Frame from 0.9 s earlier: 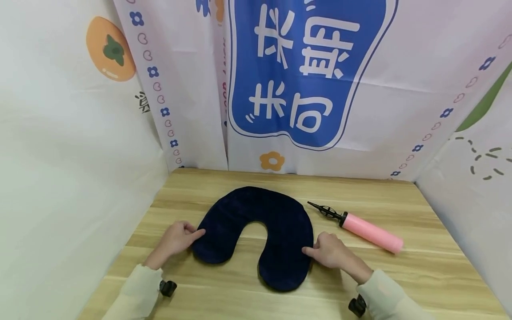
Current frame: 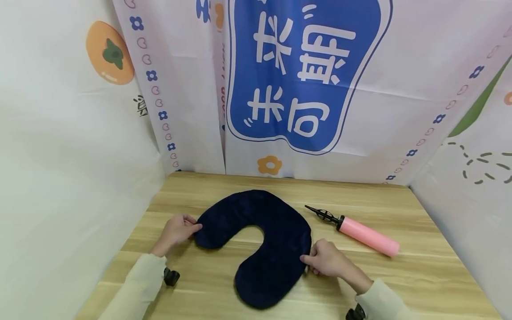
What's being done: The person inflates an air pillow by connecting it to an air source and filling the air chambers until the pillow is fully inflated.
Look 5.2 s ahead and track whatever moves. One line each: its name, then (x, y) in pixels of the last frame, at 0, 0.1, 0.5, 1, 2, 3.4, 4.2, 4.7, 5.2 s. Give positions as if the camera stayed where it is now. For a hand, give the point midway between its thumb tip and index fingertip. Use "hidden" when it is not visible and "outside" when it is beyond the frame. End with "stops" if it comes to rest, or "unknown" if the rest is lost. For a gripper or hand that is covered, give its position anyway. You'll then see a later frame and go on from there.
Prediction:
navy U-shaped inflatable neck pillow: (274, 215) (276, 220) (280, 224) (280, 230) (276, 236) (266, 226) (266, 220) stops
left hand: (193, 225) (196, 217) (203, 238) (218, 267) (194, 247) (260, 262) (259, 247) stops
right hand: (298, 263) (295, 270) (303, 242) (297, 234) (286, 242) (274, 260) (264, 254) (264, 251) (264, 250)

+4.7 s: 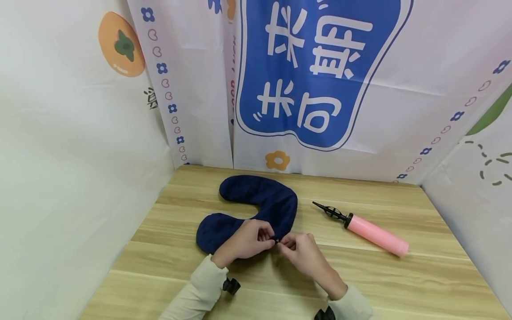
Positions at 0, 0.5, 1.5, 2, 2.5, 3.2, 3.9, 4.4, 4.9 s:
navy U-shaped inflatable neck pillow: (274, 216) (275, 216) (273, 219) (273, 221) (263, 222) (257, 224) (252, 222) (246, 228) (247, 233)
left hand: (267, 241) (269, 242) (268, 242) (263, 244) (248, 239) (243, 245) (248, 239) (258, 234) (261, 244)
right hand: (271, 246) (272, 245) (275, 247) (280, 245) (265, 241) (269, 236) (270, 236) (269, 237) (283, 230)

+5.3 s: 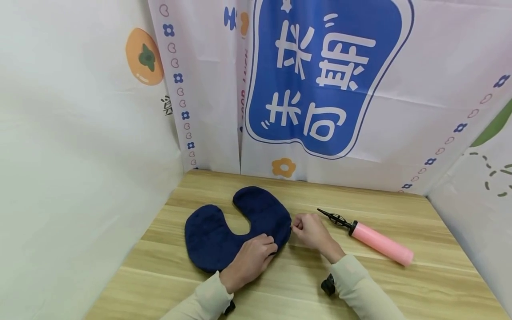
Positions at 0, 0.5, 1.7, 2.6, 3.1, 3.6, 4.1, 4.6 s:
left hand: (269, 254) (254, 263) (234, 257) (234, 245) (254, 256) (255, 258) (262, 237) (265, 238)
right hand: (287, 228) (290, 238) (289, 241) (280, 229) (267, 244) (260, 256) (259, 237) (276, 236)

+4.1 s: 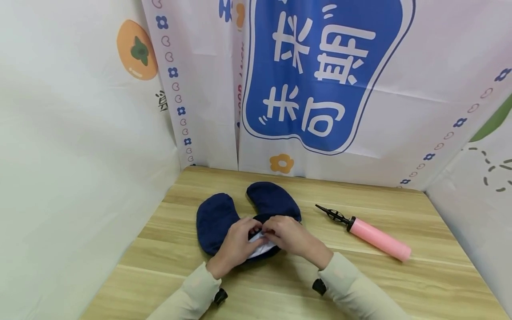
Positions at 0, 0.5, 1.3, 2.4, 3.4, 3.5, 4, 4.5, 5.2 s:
navy U-shaped inflatable neck pillow: (256, 235) (260, 238) (258, 229) stops
pink hand pump with black nozzle: (369, 233) (369, 233) (370, 233) (344, 217) (314, 229) (314, 229) (316, 231) (316, 232) (316, 237)
left hand: (260, 235) (263, 236) (260, 226) (259, 224) stops
right hand: (256, 235) (273, 233) (377, 239) (354, 223) (326, 235) (325, 234) (326, 236) (324, 238) (326, 244)

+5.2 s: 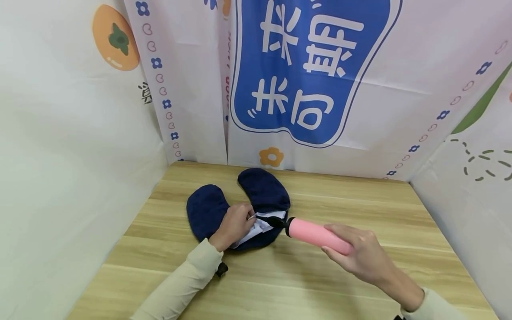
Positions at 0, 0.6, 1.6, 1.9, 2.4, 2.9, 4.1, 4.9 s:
navy U-shaped inflatable neck pillow: (246, 222) (246, 222) (246, 224) (245, 225) (246, 225) (241, 217) (231, 210) (231, 210)
pink hand pump with black nozzle: (306, 231) (301, 230) (308, 233) (302, 231) (297, 235) (292, 228) (274, 232) (289, 241)
left hand: (248, 218) (243, 217) (245, 219) (241, 221) (240, 219) (237, 209) (251, 211) (258, 214)
right hand: (316, 237) (311, 237) (319, 237) (312, 236) (306, 239) (302, 237) (282, 244) (297, 251)

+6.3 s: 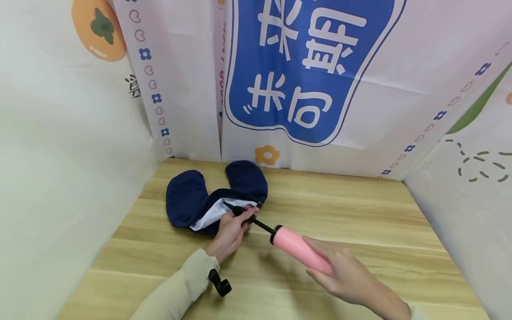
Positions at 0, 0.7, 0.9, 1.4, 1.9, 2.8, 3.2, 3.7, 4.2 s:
pink hand pump with black nozzle: (284, 240) (273, 238) (284, 243) (283, 247) (299, 248) (294, 243) (276, 237) (294, 245) (271, 232)
left hand: (246, 208) (254, 217) (251, 213) (258, 224) (250, 214) (249, 213) (254, 216) (246, 210) (253, 212)
right hand: (298, 252) (282, 250) (297, 255) (292, 256) (311, 259) (306, 253) (284, 246) (309, 258) (280, 243)

